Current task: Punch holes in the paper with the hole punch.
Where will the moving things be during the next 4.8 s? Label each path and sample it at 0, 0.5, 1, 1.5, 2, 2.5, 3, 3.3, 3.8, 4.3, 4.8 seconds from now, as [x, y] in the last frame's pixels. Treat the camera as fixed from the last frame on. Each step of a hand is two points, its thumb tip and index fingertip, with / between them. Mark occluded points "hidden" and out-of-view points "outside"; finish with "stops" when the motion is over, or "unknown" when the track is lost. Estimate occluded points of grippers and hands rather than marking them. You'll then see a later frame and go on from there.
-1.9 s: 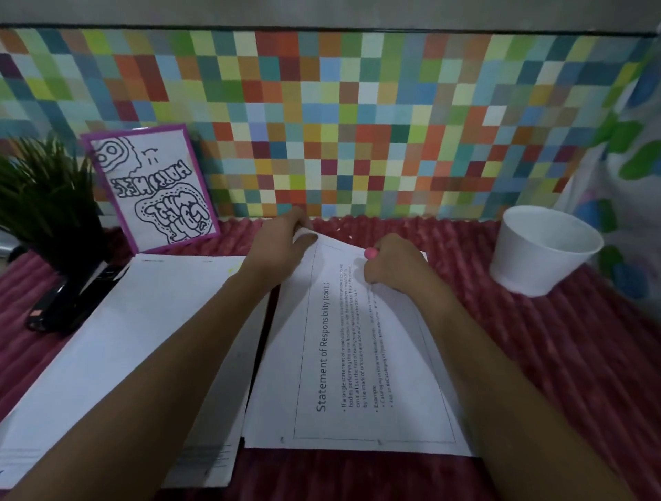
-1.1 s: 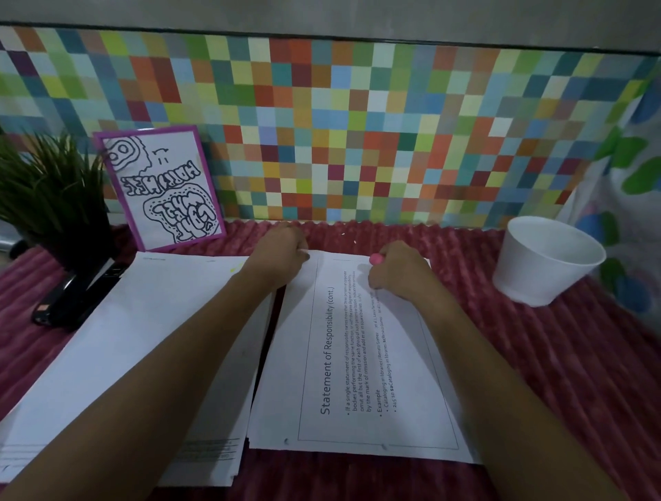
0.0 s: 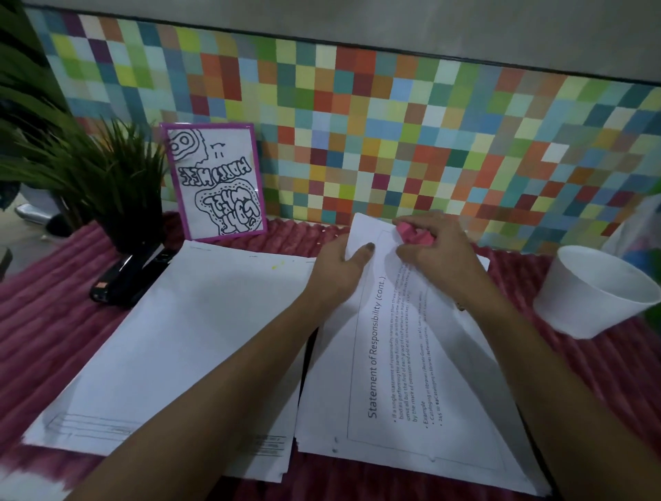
pink-handled hole punch: [418, 238] [416, 178] [409, 179] [397, 171] [396, 177] [399, 193] [448, 201] [456, 198] [452, 198] [451, 206] [446, 206]
"Statement of Responsibility (cont.)" sheet: [405, 346] [397, 343] [397, 344] [398, 344] [394, 348] [391, 352] [394, 350] stops
left hand: [371, 242]/[374, 239] [371, 240]/[374, 231] [370, 242]/[374, 226] [372, 242]/[374, 221] [368, 240]/[379, 236] [357, 231]/[362, 254] [346, 228]/[354, 250] [349, 230]/[353, 255] [349, 230]/[354, 255] [370, 239]/[370, 245] [383, 255]/[369, 246]
right hand: [403, 249]/[398, 230] [439, 130]/[432, 125] [439, 130]/[427, 121] [418, 111]/[396, 119] [419, 112]/[401, 133] [399, 141]/[389, 144] [458, 156]/[447, 155] [473, 148]/[458, 150] [467, 149]/[452, 154] [474, 150]/[460, 172] [455, 173]/[439, 155]

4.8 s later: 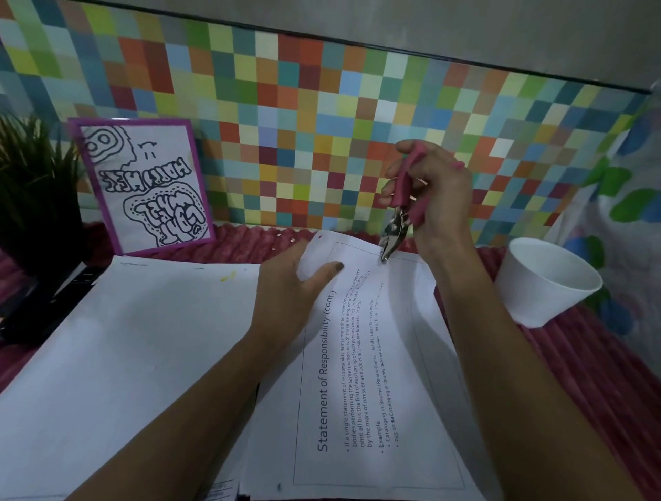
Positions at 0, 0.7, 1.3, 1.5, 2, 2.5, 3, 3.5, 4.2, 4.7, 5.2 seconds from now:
pink-handled hole punch: [402, 206] [410, 195] [461, 198] [459, 200] [454, 212] [453, 209] [438, 206] [463, 209] [466, 201] [442, 212] [430, 299]
"Statement of Responsibility (cont.)" sheet: [362, 364] [359, 354] [371, 358] [372, 358] [367, 364] [366, 354] [374, 365] [384, 371] [382, 373] [387, 375] [410, 336]
left hand: [341, 260]/[326, 250] [326, 251]/[319, 240] [332, 256]/[331, 241] [333, 256]/[333, 241] [334, 259]/[333, 244] [324, 254]/[321, 244] [335, 256]/[328, 239] [343, 259]/[339, 244] [341, 262]/[341, 247] [343, 260]/[339, 252] [331, 231]/[328, 217]
right hand: [409, 171]/[392, 152] [415, 171]/[401, 141] [478, 135]/[458, 150] [480, 134]/[457, 152] [464, 155]/[452, 173] [469, 182]/[446, 151] [430, 179]/[420, 157] [462, 176]/[460, 159] [471, 179]/[458, 151] [413, 183]/[414, 168] unknown

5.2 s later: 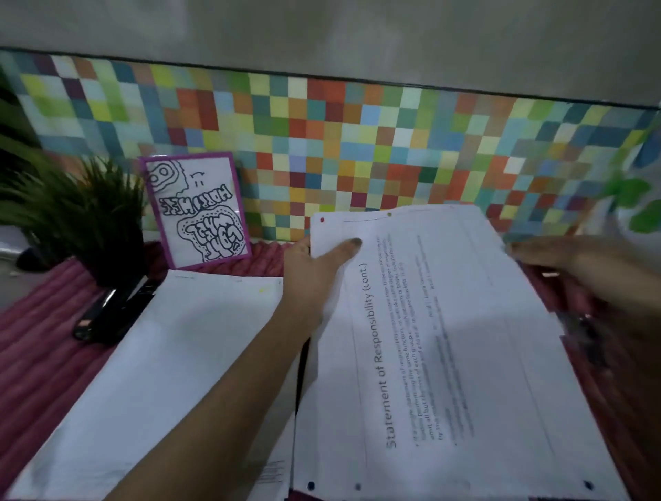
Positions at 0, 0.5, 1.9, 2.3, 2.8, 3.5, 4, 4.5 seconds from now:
pink-handled hole punch: [446, 304] [429, 438] [320, 385] [444, 317] [416, 295] [371, 274] stops
"Statement of Responsibility (cont.)" sheet: [429, 336] [225, 362] [193, 385] [190, 377] [190, 377] [190, 377] [211, 384] [191, 373]
"Title and Statement of Responsibility Area" sheet: hidden [385, 341] [385, 341] [398, 396] [404, 386] [387, 370] stops
left hand: [356, 245]/[353, 233] [223, 264]/[209, 253] [145, 310]/[146, 318] [311, 282]/[306, 292] [357, 298]/[350, 296] [328, 292]/[323, 288] [207, 264]/[176, 261] [252, 246]/[235, 248]

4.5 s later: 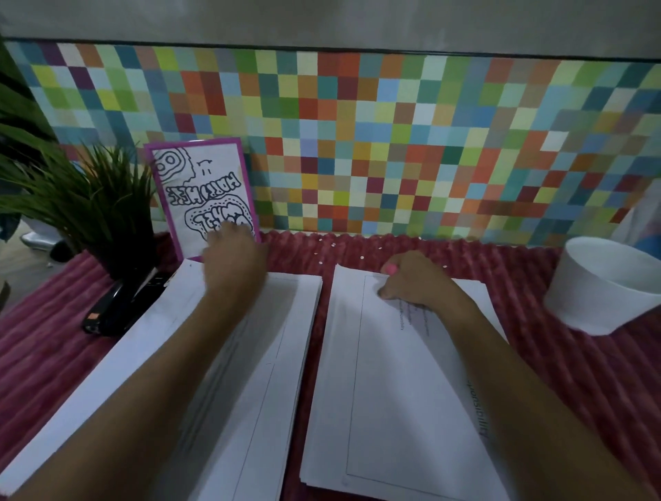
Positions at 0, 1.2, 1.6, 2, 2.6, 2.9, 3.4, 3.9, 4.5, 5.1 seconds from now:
pink-handled hole punch: [391, 269] [407, 254] [404, 248] [400, 245] [418, 229] [424, 178] [391, 192] [395, 198] [402, 203] [416, 202]
"Title and Statement of Responsibility Area" sheet: [405, 374] [408, 372] [407, 371] [410, 368] [411, 363] [410, 355] [393, 347] [391, 357] [393, 361] [397, 357]
left hand: [263, 236]/[247, 239] [355, 271]/[350, 272] [358, 258]/[359, 271] [358, 251]/[367, 245] [361, 252]/[360, 272] [366, 255]/[369, 259] [367, 254]/[369, 267] [371, 256]/[375, 277] [370, 258]/[371, 275] [361, 253]/[364, 273]
right hand: [381, 291]/[381, 280] [401, 269]/[399, 272] [380, 257]/[383, 257] [379, 255]/[375, 242] [398, 231]/[387, 208] [428, 126]/[479, 91] [395, 151]/[384, 135] [407, 128]/[389, 153] [413, 140]/[398, 163] [416, 168]/[403, 153]

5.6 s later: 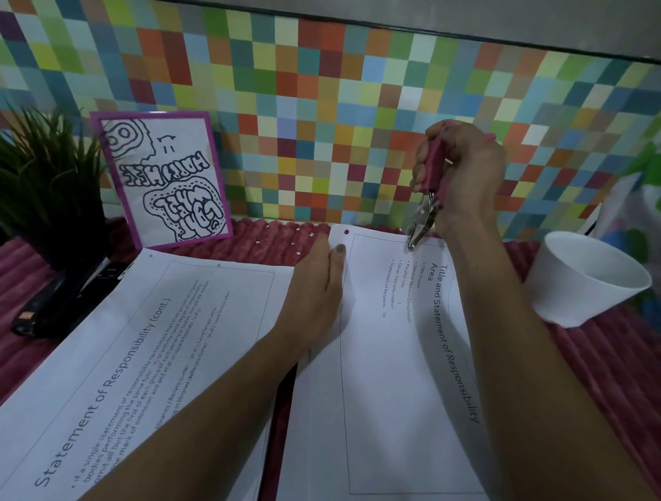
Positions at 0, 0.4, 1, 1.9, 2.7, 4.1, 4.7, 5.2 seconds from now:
pink-handled hole punch: [432, 190] [429, 192] [432, 192] [420, 211] [511, 221] [495, 228] [495, 216] [463, 226]
"Title and Statement of Responsibility Area" sheet: [393, 362] [391, 362] [390, 361] [398, 369] [399, 371] [397, 375] [397, 363] [391, 367]
left hand: [337, 243]/[339, 267] [338, 246]/[342, 267] [362, 254]/[344, 240] [367, 260]/[358, 243] [369, 260]/[358, 256] [368, 260]/[362, 252] [360, 253]/[349, 239] [351, 256]/[344, 244]
right hand: [440, 143]/[427, 140] [434, 135]/[424, 148] [439, 134]/[431, 148] [420, 211]/[400, 170] [528, 174]/[513, 171] [502, 189]/[484, 176] [503, 204]/[497, 173] [455, 216]/[445, 183]

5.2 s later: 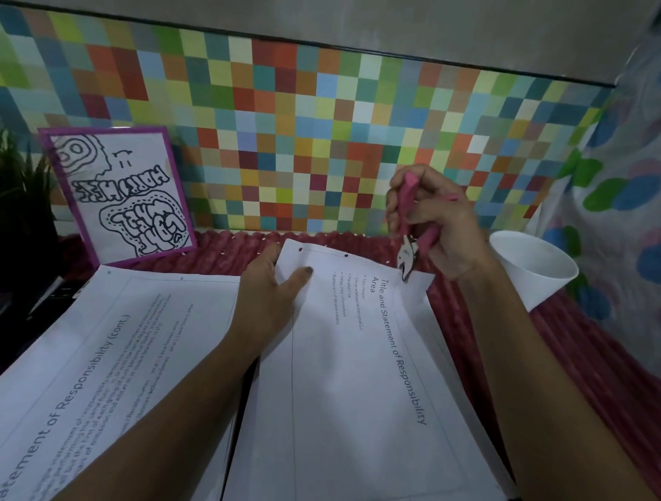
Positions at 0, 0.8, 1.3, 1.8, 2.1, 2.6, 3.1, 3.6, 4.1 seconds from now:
pink-handled hole punch: [410, 229] [448, 220] [451, 214] [462, 207] [456, 209] [460, 245] [483, 216] [308, 224] hidden
"Title and Statement of Responsibility Area" sheet: [353, 367] [356, 369] [361, 368] [362, 362] [357, 367] [364, 367] [381, 348] [145, 374] [164, 383]
left hand: [311, 262]/[305, 251] [317, 267]/[290, 240] [408, 249]/[406, 256] [413, 246]/[411, 246] [403, 260]/[400, 262] [406, 252]/[404, 252] [298, 344]/[278, 309] [29, 322]/[57, 298] [55, 341]/[58, 314]
right hand: [403, 220]/[392, 191] [459, 186]/[449, 167] [462, 184]/[453, 160] [473, 172]/[462, 144] [463, 166]/[455, 145] [426, 243]/[418, 245] [437, 202]/[419, 182] [268, 209]/[266, 219] [235, 263]/[231, 270]

